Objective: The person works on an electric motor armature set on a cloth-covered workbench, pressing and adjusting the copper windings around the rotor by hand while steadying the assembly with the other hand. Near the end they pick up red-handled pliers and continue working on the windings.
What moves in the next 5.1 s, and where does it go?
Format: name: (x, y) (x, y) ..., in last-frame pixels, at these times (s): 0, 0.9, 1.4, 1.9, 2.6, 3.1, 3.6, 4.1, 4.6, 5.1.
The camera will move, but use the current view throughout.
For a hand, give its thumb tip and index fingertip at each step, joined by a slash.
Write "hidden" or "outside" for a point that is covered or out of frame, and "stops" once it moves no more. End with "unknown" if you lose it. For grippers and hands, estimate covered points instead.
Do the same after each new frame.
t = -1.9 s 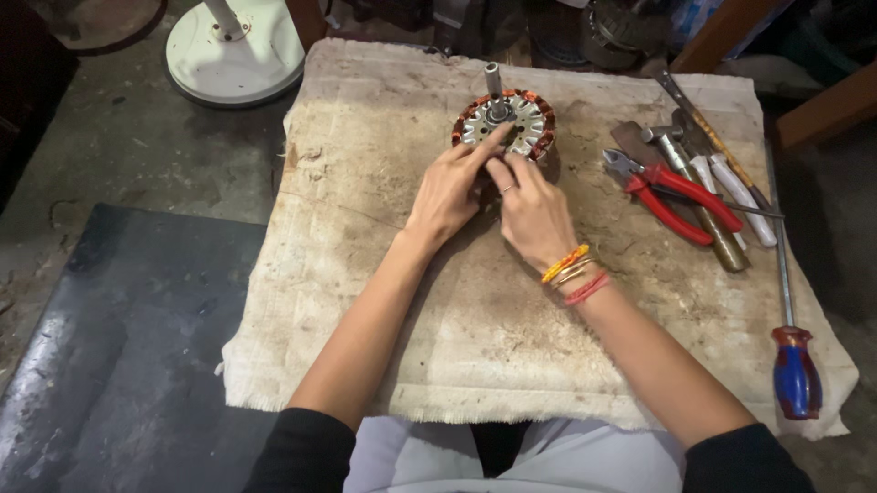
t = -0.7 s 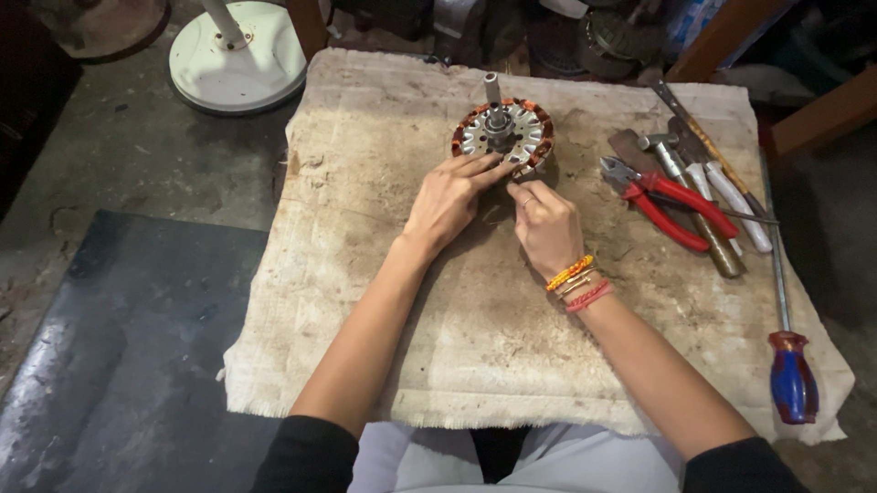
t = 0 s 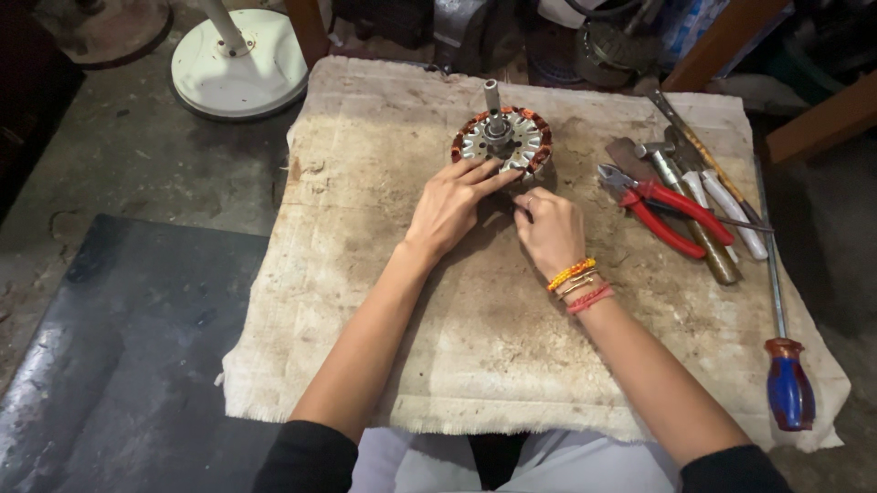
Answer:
left hand: (476, 201)/(512, 166) (313, 170)/(302, 143) (76, 90)/(126, 92) unknown
right hand: (519, 210)/(516, 199) (522, 197)/(525, 190) (513, 200)/(517, 197) (522, 192)/(520, 191) (551, 185)/(542, 187) (564, 176)/(550, 178) (565, 179)/(545, 172) (559, 188)/(546, 170) (546, 184)/(545, 174) (542, 176)/(545, 175)

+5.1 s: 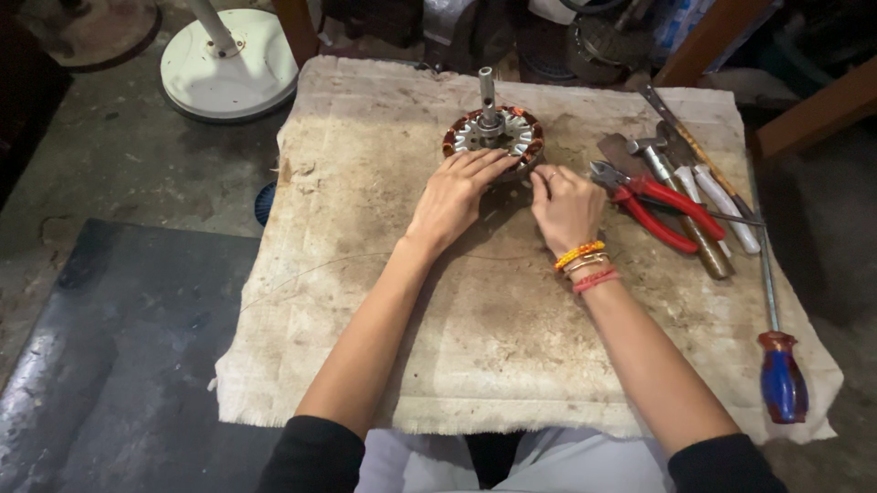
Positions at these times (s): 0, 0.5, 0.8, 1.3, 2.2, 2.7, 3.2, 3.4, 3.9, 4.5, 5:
right hand: (536, 173)/(538, 172) (541, 169)/(540, 162) (528, 154)/(530, 151) (512, 180)/(508, 167) (538, 186)/(535, 177) (550, 165)/(550, 158) (531, 161)/(528, 152) (524, 160)/(522, 153) (504, 169)/(509, 163) (509, 220)/(501, 187) (513, 211)/(500, 196)

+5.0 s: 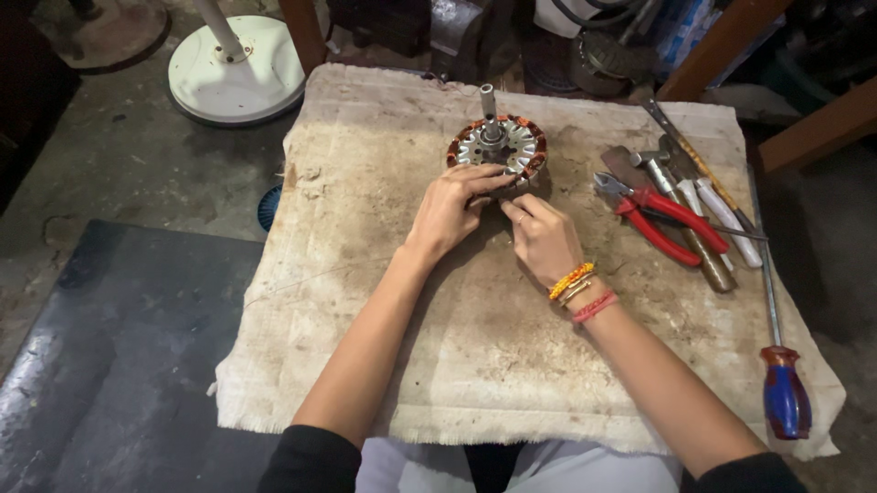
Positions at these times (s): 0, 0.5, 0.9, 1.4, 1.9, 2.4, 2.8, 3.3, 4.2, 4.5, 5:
left hand: (485, 203)/(509, 175) (485, 203)/(509, 174) (487, 203)/(510, 174) (487, 205)/(510, 174) (487, 205)/(509, 175) (483, 205)/(507, 177) (483, 207)/(508, 176) (481, 207)/(493, 148) (476, 206)/(511, 175) stops
right hand: (515, 221)/(503, 205) (510, 220)/(501, 205) (521, 226)/(505, 204) (512, 229)/(494, 212) (556, 197)/(547, 189) (558, 178)/(556, 158) (542, 172)/(533, 156) (515, 184)/(494, 170) (518, 224)/(509, 204) (516, 223)/(510, 208) (553, 193)/(558, 182)

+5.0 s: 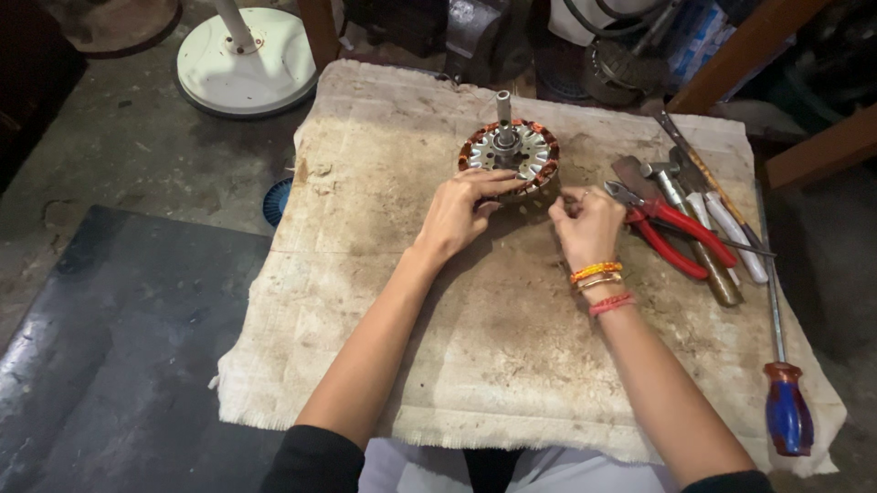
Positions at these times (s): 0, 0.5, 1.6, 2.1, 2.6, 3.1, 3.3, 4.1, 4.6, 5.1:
right hand: (559, 200)/(565, 189) (569, 185)/(559, 185) (509, 219)/(506, 201) (523, 217)/(522, 205) (544, 204)/(531, 209) (547, 209)/(542, 213) (556, 207)/(550, 203) (571, 246)/(531, 203) (584, 216)/(575, 200) (566, 184)/(571, 183)

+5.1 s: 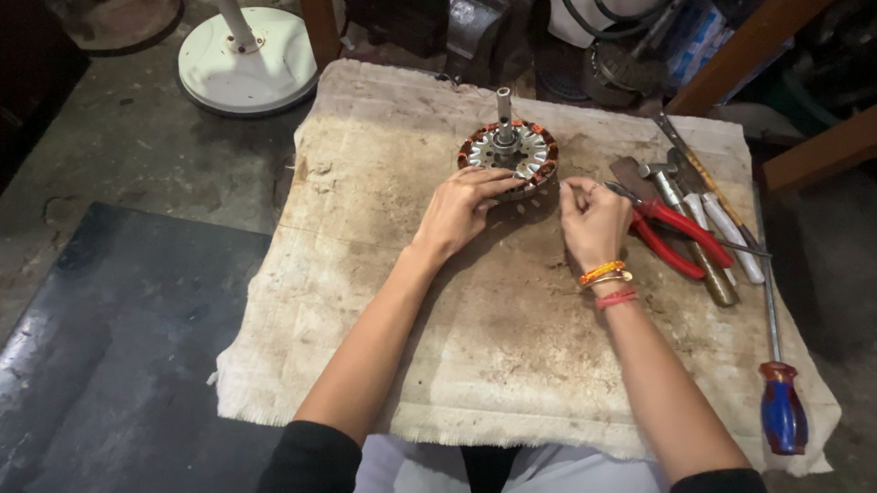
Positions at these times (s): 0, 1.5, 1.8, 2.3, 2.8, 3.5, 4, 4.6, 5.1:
left hand: (492, 206)/(517, 178) (481, 210)/(516, 178) (480, 212)/(517, 180) (485, 205)/(516, 179) (490, 206)/(514, 178) (487, 205)/(514, 172) (486, 207)/(516, 157) (489, 207)/(514, 180) (497, 207)/(519, 175)
right hand: (565, 185)/(569, 184) (514, 215)/(510, 194) (512, 227)/(510, 211) (525, 226)/(516, 211) (545, 198)/(549, 202) (534, 202)/(528, 174) (515, 204)/(513, 175) (516, 225)/(511, 205) (534, 215)/(530, 204)

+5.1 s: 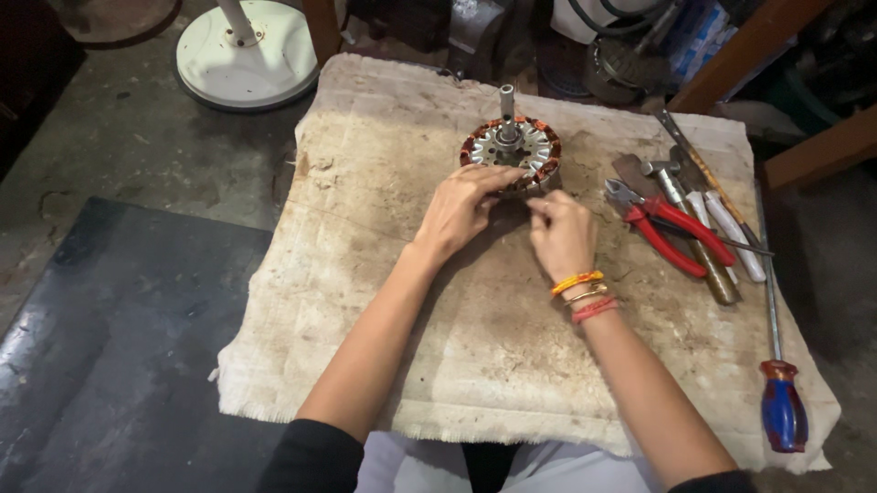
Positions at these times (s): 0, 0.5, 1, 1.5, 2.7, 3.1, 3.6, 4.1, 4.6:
left hand: (499, 204)/(521, 172) (494, 203)/(521, 173) (493, 204)/(519, 174) (489, 204)/(516, 147) (490, 203)/(519, 172) stops
right hand: (536, 212)/(531, 201) (566, 195)/(556, 196) (566, 187)/(553, 183) (525, 208)/(531, 164) (518, 223)/(516, 202) (530, 210)/(530, 199) (549, 203)/(537, 208) (566, 206)/(564, 199) (560, 185)/(565, 184)

